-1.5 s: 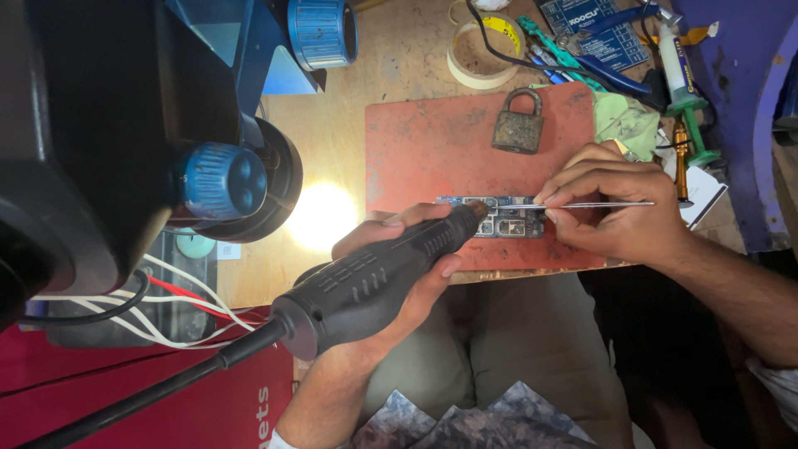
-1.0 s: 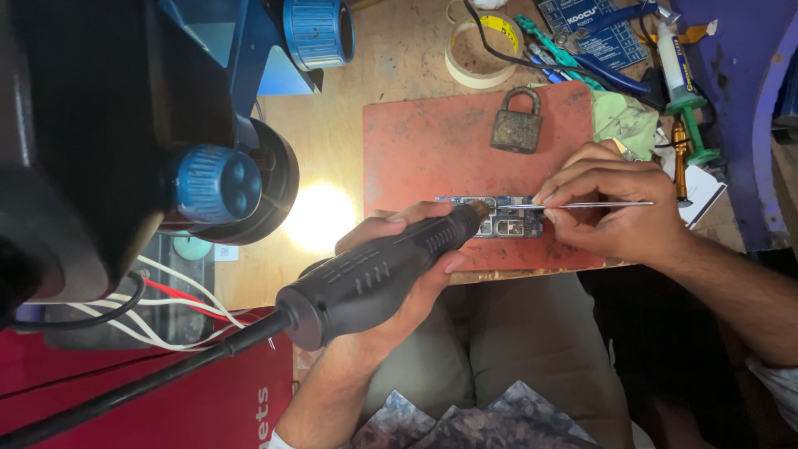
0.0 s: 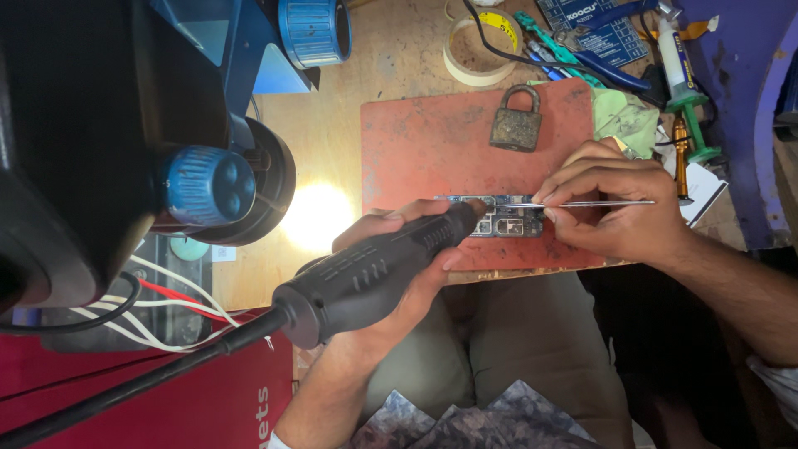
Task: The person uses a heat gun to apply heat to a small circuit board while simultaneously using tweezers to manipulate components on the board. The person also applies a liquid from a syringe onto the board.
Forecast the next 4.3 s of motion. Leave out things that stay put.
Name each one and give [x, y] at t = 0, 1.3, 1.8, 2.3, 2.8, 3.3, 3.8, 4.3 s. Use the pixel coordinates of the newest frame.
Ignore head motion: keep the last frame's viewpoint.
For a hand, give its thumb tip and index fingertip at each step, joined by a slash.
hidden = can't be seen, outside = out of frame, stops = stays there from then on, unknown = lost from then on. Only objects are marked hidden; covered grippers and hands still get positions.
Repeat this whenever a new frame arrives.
black heat gun: [367, 279] [335, 297] [332, 299] [329, 299] [322, 299] [324, 298] [333, 307] [349, 309]
metal tweezers: [577, 203] [575, 201] [582, 191] [594, 186] [620, 154] [596, 159] [645, 184] [647, 200]
left hand: [451, 261]/[395, 221] [425, 260]/[358, 232] [420, 258]/[345, 232] [418, 260]/[341, 234] [414, 261]/[337, 232] [416, 264]/[342, 232] [433, 275]/[365, 236] [448, 283]/[383, 241]
right hand: [552, 216]/[554, 202] [550, 215]/[552, 200] [557, 201]/[563, 188] [566, 191]/[571, 170] [589, 151]/[601, 142] [582, 173]/[587, 136] [616, 184]/[620, 182] [634, 208]/[620, 202]

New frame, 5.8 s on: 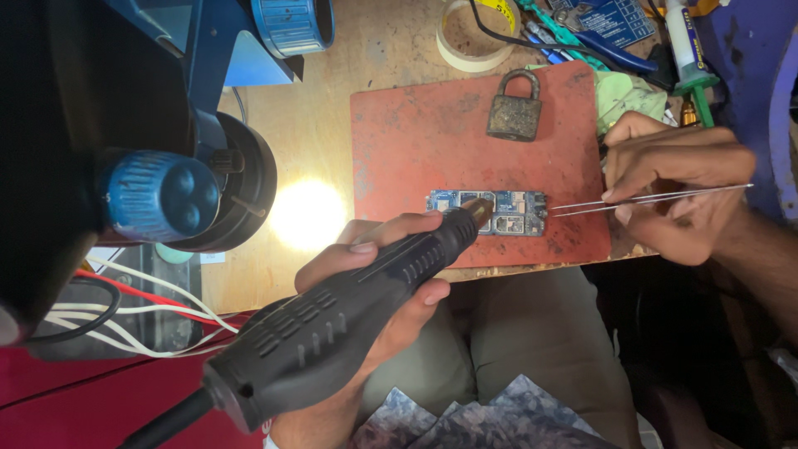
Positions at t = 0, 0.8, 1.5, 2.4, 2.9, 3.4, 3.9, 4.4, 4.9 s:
black heat gun: [337, 314] [365, 311] [308, 329] [316, 332] [312, 336] [314, 334] [311, 334] [309, 326] [313, 323]
metal tweezers: [650, 198] [645, 208] [638, 236] [636, 234] [635, 231] [639, 231] [631, 232] [635, 191] [557, 137]
small blue circuit board: [486, 212] [486, 212] [486, 212] [485, 212] [455, 205] stops
left hand: [444, 287]/[373, 247] [466, 299]/[407, 246] [428, 300]/[354, 256] [426, 298]/[358, 253] [432, 296]/[358, 256] [397, 328]/[359, 264] [410, 336]/[376, 282] [424, 290]/[333, 258] [422, 287]/[325, 265]
right hand: [634, 202]/[624, 200] [626, 211]/[613, 208] [616, 231]/[607, 235] [616, 224]/[602, 228] [617, 221]/[600, 222] [620, 222]/[602, 223] [616, 222]/[595, 224] [605, 173]/[592, 167] [622, 142]/[618, 91]

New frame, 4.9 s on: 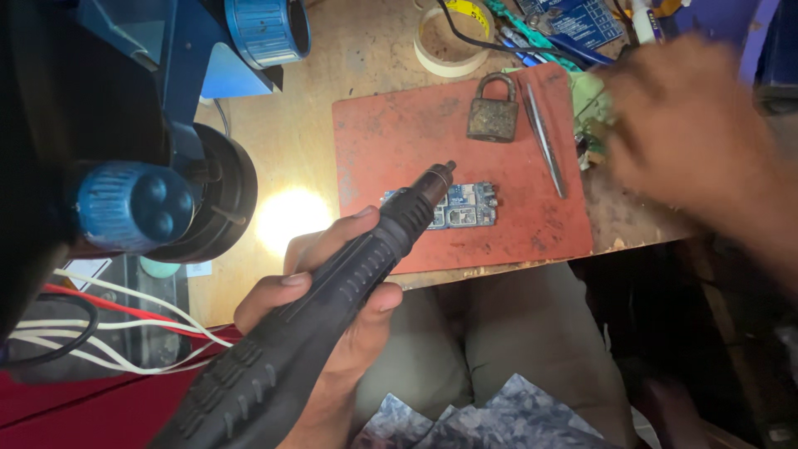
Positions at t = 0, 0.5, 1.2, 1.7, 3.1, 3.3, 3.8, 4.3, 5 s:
flux paste syringe with green plunger: [643, 25] [662, 47] [703, 11] [637, 107] [582, 167] [579, 171] [576, 175] [572, 180] [513, 320]
right hand: [606, 137]/[599, 86] [683, 89]/[662, 67] [765, 29]/[720, 44] [763, 49]/[658, 128] [733, 102]/[600, 194] [723, 112]/[597, 198] [719, 112]/[600, 202] [706, 128]/[580, 203] [544, 441]/[532, 343]

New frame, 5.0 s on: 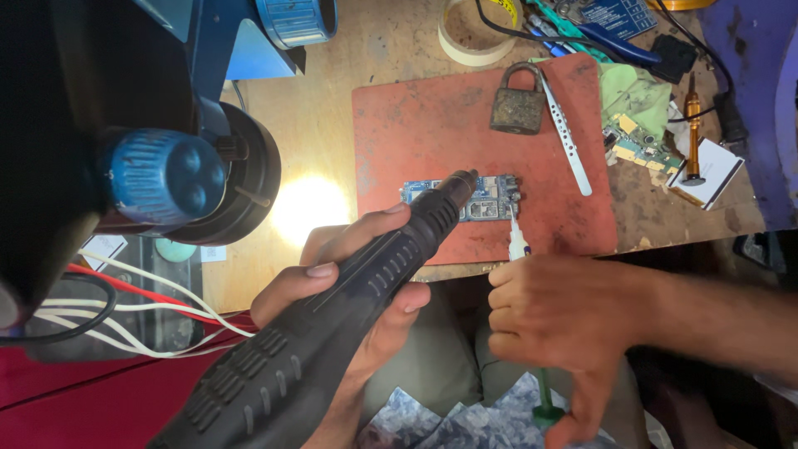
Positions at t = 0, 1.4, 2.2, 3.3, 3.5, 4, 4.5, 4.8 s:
flux paste syringe with green plunger: [531, 318] [527, 322] [529, 328] [633, 166] [620, 170] [614, 174] [701, 128] [661, 104]
left hand: [429, 280]/[329, 262] [430, 297]/[333, 263] [426, 281]/[336, 266] [432, 291]/[340, 266] [420, 273]/[347, 260] [392, 271]/[355, 246] [399, 277]/[352, 262] [423, 283]/[343, 264]
right hand: [556, 442]/[547, 343] [553, 438]/[544, 348] outside/[547, 356] outside/[652, 192] [793, 100]/[642, 183] [780, 103]/[641, 197] [632, 151]/[671, 154] [656, 84]/[640, 126]

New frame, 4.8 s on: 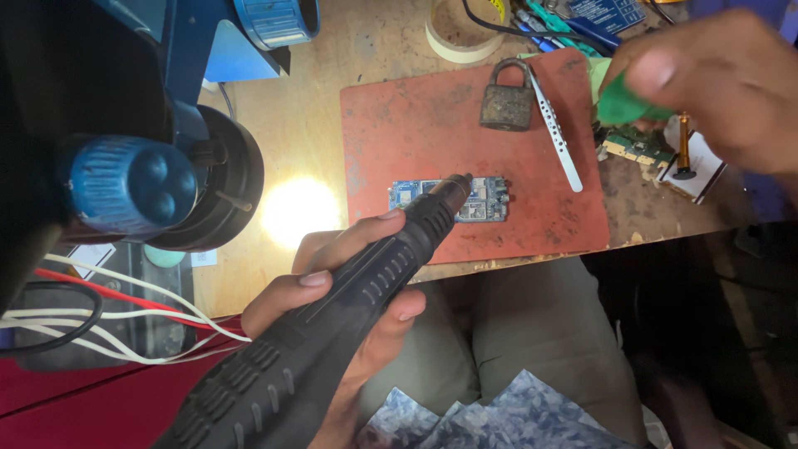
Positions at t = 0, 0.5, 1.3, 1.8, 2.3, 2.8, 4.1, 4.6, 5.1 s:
black heat gun: [303, 334] [304, 329] [321, 323] [325, 316] [324, 315] [328, 317] [352, 295] [356, 300] [360, 296]
metal tweezers: [555, 131] [555, 131] [563, 130] [560, 176] [622, 171] [597, 211] [608, 212] stops
flux paste syringe with green plunger: [648, 95] hidden hidden [743, 103] stops
left hand: [414, 283]/[332, 266] [426, 292]/[323, 264] [438, 299]/[348, 262] [445, 292]/[358, 252] [439, 275]/[359, 245] [446, 285]/[364, 250] [455, 280]/[391, 240] [459, 280]/[392, 243] [460, 272]/[394, 234]
right hand: [642, 75]/[628, 118] [640, 179]/[648, 146] [597, 135]/[568, 117] [597, 156]/[596, 146] [579, 187]/[577, 137] [560, 221]/[557, 200] [566, 219]/[569, 205] [568, 221]/[568, 208] [562, 222]/[566, 206]

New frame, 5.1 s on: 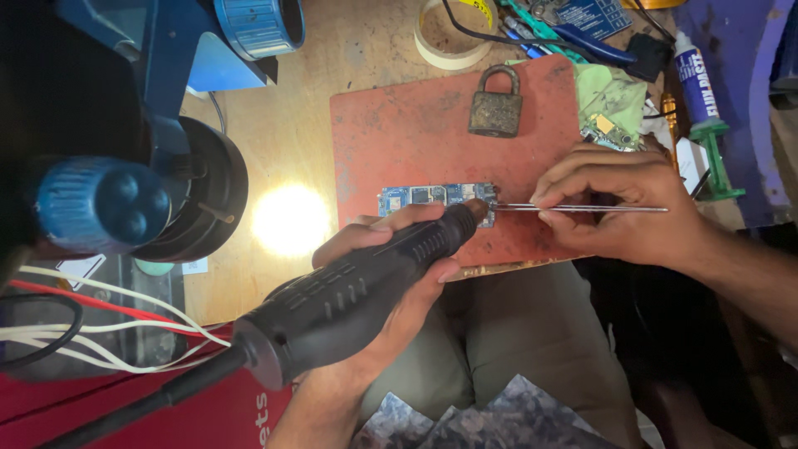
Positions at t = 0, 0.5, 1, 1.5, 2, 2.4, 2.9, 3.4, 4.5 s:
black heat gun: [353, 292] [357, 291] [356, 290] [354, 291] [351, 295] [353, 295] [353, 293] [379, 213] [357, 139]
left hand: [449, 268]/[384, 231] [453, 269]/[387, 236] [453, 268]/[387, 230] [453, 269]/[386, 232] [448, 272]/[381, 231] [453, 271]/[385, 234] [452, 268]/[385, 233] [483, 200]/[460, 173] [451, 178]/[424, 146]
right hand: [545, 219]/[549, 203] [547, 218]/[545, 202] [546, 220]/[547, 203] [547, 219]/[547, 204] [545, 215]/[551, 203] [546, 216]/[550, 203] [546, 218]/[546, 203] [537, 209]/[541, 196] [548, 206]/[541, 184]

